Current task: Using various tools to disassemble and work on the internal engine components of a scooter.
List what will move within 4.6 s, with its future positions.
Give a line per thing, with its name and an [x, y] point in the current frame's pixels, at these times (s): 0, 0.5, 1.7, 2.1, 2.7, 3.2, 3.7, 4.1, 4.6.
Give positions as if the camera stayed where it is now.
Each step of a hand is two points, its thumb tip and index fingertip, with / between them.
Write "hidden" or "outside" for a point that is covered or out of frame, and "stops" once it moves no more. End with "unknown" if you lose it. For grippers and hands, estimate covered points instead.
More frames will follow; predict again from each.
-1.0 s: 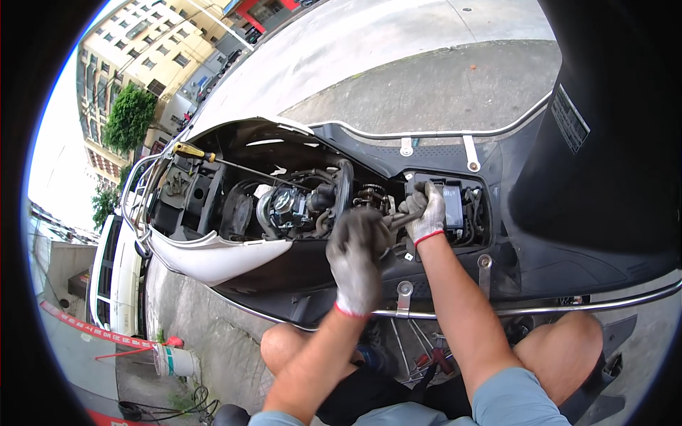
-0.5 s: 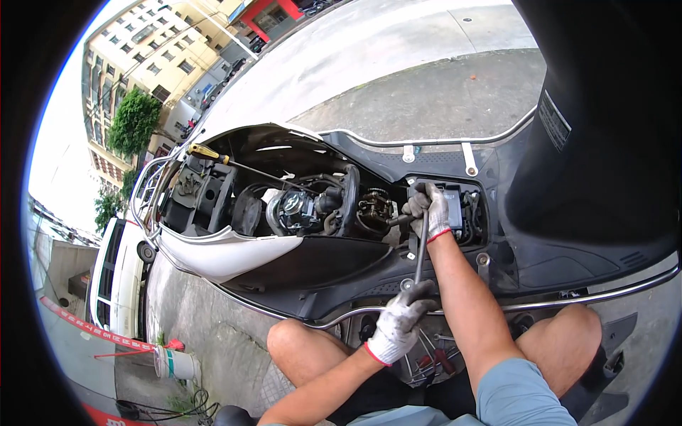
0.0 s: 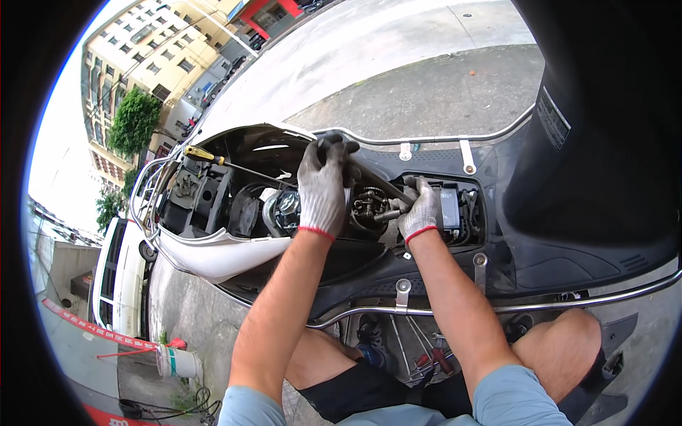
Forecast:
long dark metal socket wrench handle: [375, 179] [383, 153] [395, 160] [400, 147] [410, 209] [372, 161] [379, 137] [399, 219] [353, 207]
steel socket: [386, 216] [376, 214] [397, 201] [395, 199] [394, 197] [381, 194] [380, 191] [378, 192] hidden
left hand: [340, 141]/[343, 139] [364, 115]/[368, 117] [377, 128]/[381, 138] [387, 112]/[390, 119] [399, 223]/[397, 223] [354, 129]/[361, 141] [364, 101]/[372, 117] [398, 268]/[397, 262] [299, 187]/[313, 211]
right hand: [422, 178]/[410, 181] [416, 176]/[404, 180] [438, 170]/[427, 171] [431, 172]/[420, 172] [428, 171]/[417, 172] [420, 160]/[409, 163] [418, 161]/[407, 163] [414, 158]/[403, 163] [414, 174]/[397, 186]

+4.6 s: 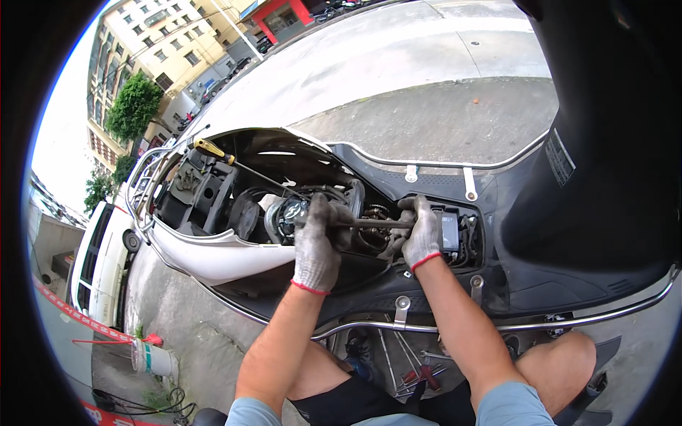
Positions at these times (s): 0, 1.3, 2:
long dark metal socket wrench handle: [364, 223] [476, 244] [418, 358]
left hand: [318, 197]/[329, 223] [452, 331]/[453, 309] [394, 276]/[396, 258]
right hand: [422, 196]/[404, 206] [484, 284]/[458, 300] [434, 372]/[442, 370]

